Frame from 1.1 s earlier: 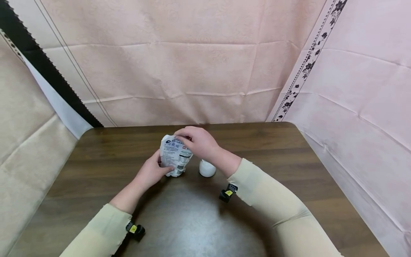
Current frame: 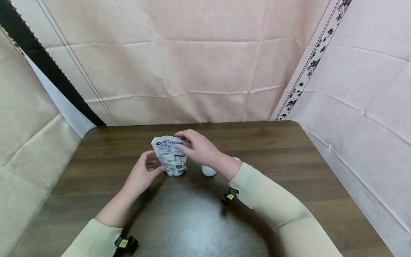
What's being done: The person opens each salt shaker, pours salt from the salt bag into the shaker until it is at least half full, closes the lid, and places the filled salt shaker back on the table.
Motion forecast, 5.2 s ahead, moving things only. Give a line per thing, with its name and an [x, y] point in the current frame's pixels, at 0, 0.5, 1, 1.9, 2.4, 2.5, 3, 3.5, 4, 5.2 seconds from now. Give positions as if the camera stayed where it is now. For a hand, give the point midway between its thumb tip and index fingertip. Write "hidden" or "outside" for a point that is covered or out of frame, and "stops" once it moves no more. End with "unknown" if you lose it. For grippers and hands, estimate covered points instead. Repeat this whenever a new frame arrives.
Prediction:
pale green salt shaker lid: [234, 168] [234, 168] [234, 168] [233, 166] [233, 166] [233, 166] [233, 164] [228, 151] [219, 150] [210, 154]
left hand: [159, 159] [155, 159] [188, 164] [206, 162] [210, 158] stops
right hand: [173, 141] [195, 139] [218, 143] [228, 161] [228, 164] [228, 164] [228, 163] [223, 150] [214, 148] [205, 154]

